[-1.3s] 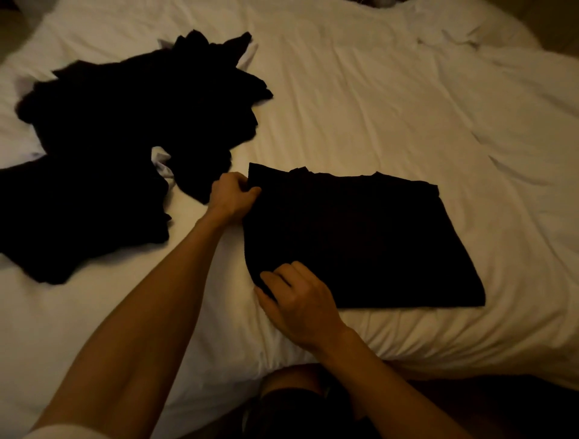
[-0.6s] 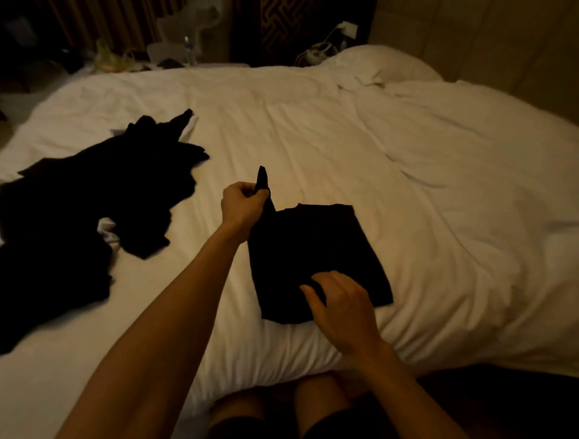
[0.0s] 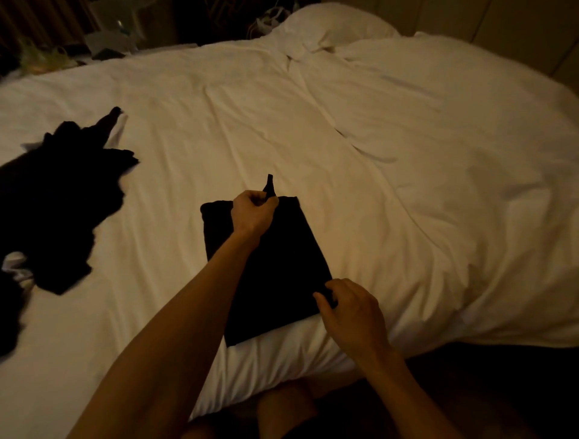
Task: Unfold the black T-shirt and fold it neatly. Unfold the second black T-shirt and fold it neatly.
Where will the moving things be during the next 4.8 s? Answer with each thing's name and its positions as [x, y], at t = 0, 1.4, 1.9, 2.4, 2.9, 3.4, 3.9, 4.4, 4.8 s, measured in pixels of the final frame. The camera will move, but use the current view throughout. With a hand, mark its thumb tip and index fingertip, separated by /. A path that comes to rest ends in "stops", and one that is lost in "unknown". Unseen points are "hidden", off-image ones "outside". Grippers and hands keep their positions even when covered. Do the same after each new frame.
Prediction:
black T-shirt: [270, 267] [270, 258] [332, 242] [334, 240] [318, 101] [322, 185] [328, 185] [344, 174] [344, 174]
left hand: [274, 196]/[268, 195] [197, 329]/[213, 332] [282, 221]/[277, 206] [311, 178]/[307, 167] [295, 88]/[291, 75] [315, 204]/[308, 196] [319, 206]/[302, 194] [185, 239]/[168, 221] [57, 305]/[27, 283]
right hand: [318, 294]/[325, 291] [317, 331]/[306, 326] [433, 213]/[432, 198] [389, 175]/[384, 163] [373, 74]/[370, 59] [375, 197]/[373, 191] [378, 192]/[380, 176] [224, 221]/[227, 197] [102, 285]/[98, 255]

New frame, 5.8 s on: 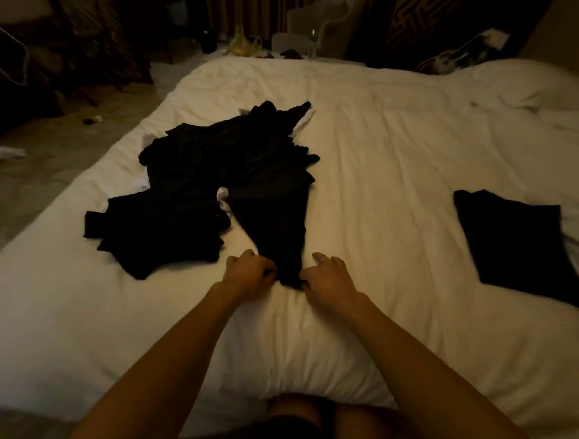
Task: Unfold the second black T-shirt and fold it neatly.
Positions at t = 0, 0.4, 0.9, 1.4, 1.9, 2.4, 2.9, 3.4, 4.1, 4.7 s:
black T-shirt with cartoon print: [276, 206] [282, 233] [292, 256] [288, 288] [309, 277] [318, 280] [325, 285] [347, 280] [350, 282] [347, 272]
left hand: [275, 269]/[279, 267] [308, 298]/[306, 311] [294, 239]/[298, 261] [273, 279]/[276, 266] [236, 246]/[227, 250] [238, 271]/[233, 245] [234, 268]/[219, 262] [235, 228]/[223, 234] [395, 371]/[371, 347] [361, 334]/[364, 316]
right hand: [306, 283]/[299, 279] [337, 315]/[340, 309] [355, 320]/[365, 263] [317, 277]/[330, 270] [367, 266]/[366, 265] [354, 297]/[374, 281] [392, 270]/[393, 275] [468, 240]/[470, 238] [435, 336]/[424, 309] [452, 356]/[431, 309]

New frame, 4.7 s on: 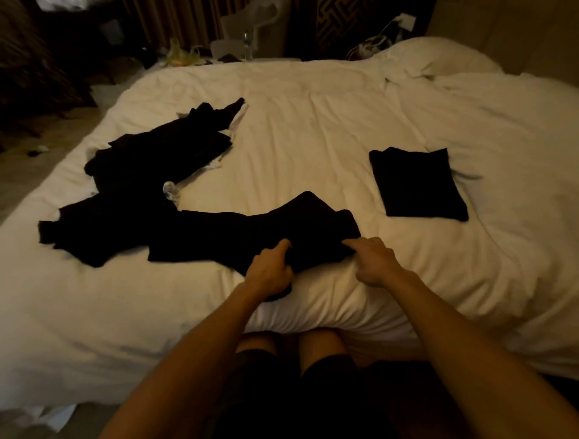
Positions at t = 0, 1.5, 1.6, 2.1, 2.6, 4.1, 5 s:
black T-shirt with cartoon print: [289, 234] [270, 229] [274, 235] [273, 244] [264, 210] [283, 234] [284, 227]
left hand: [287, 266]/[290, 254] [220, 181]/[230, 197] [216, 186]/[226, 205] [243, 230]/[239, 231] [225, 176]/[222, 168] [251, 207]/[233, 217] [204, 198]/[213, 199]
right hand: [361, 270]/[345, 240] [298, 200]/[306, 207] [300, 199]/[308, 206] [290, 209]/[291, 216] [289, 143]/[292, 161] [269, 213]/[248, 197] [285, 189]/[290, 187]

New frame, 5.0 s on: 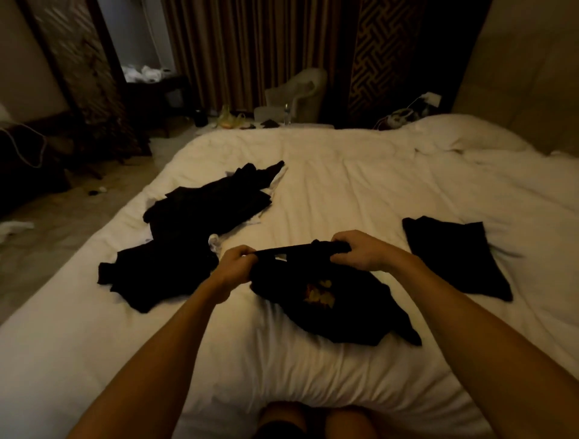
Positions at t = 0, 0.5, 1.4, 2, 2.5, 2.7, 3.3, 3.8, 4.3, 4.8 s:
black T-shirt with cartoon print: [326, 294] [312, 280] [309, 281] [313, 283] [326, 264] [328, 232] [324, 225] [302, 317] [305, 291] [304, 283]
left hand: [253, 259]/[261, 260] [262, 236]/[264, 215] [240, 201]/[239, 189] [236, 203]/[243, 196] [244, 157]/[225, 119] [234, 80]/[200, 28] [236, 29]/outside [278, 241]/[264, 223] [283, 219]/[272, 204] [289, 223]/[276, 209]
right hand: [329, 258]/[333, 256] [378, 181]/[380, 187] [385, 204]/[390, 203] [392, 207]/[388, 201] [405, 151]/[424, 111] [445, 67]/[481, 5] [460, 32]/outside [345, 251]/[354, 231] [337, 228]/[347, 208] [331, 227]/[339, 211]

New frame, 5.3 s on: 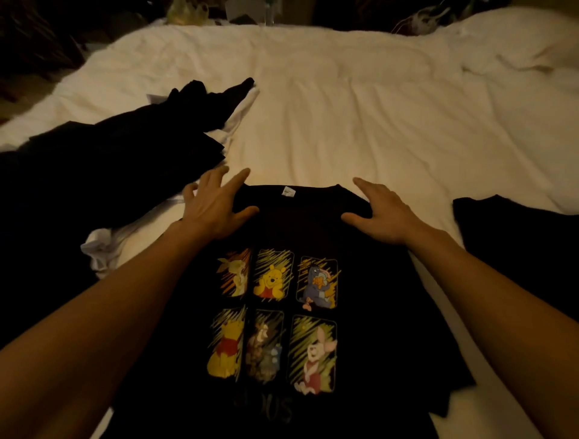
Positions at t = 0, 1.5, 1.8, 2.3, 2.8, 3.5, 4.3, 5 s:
black T-shirt with cartoon print: [276, 330] [276, 354] [279, 360] [297, 364] [294, 359] [288, 379] [280, 376] [270, 370]
left hand: [257, 206]/[244, 164] [463, 328]/[458, 281] [505, 377]/[496, 342] [571, 317]/[567, 306] [502, 276]/[494, 260] [410, 261]/[381, 219] [83, 311]/[83, 298] [12, 235]/[23, 233]
right hand: [342, 215]/[356, 178] [521, 284]/[539, 304] [534, 290]/[536, 292] outside [547, 259]/[544, 250] [449, 271]/[463, 231] [81, 418]/[132, 337] [33, 331]/[32, 305]

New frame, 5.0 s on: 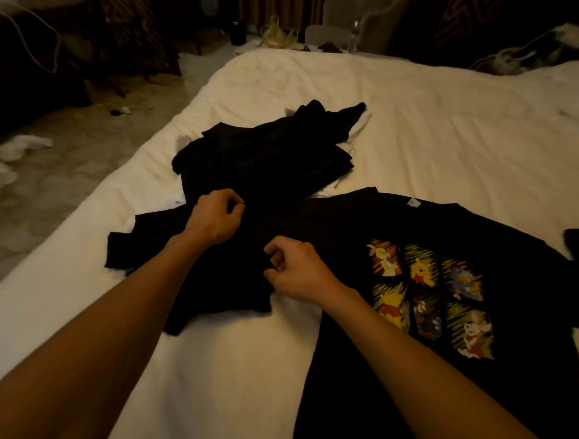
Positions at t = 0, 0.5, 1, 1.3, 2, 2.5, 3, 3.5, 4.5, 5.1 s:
black T-shirt with cartoon print: [425, 335] [423, 315] [412, 331] [412, 331] [412, 331] [412, 331] [412, 331] [406, 343] [428, 380] [433, 388]
left hand: [241, 203]/[244, 203] [234, 187]/[233, 178] [263, 230]/[263, 205] [307, 210]/[302, 193] [366, 216]/[356, 194] [391, 271]/[373, 236] [335, 423]/[317, 373] outside outside outside
right hand: [266, 270]/[263, 252] [235, 250]/[239, 224] [279, 249]/[288, 228] [328, 224]/[328, 208] [399, 219]/[415, 203] [433, 277]/[446, 250] outside outside outside outside

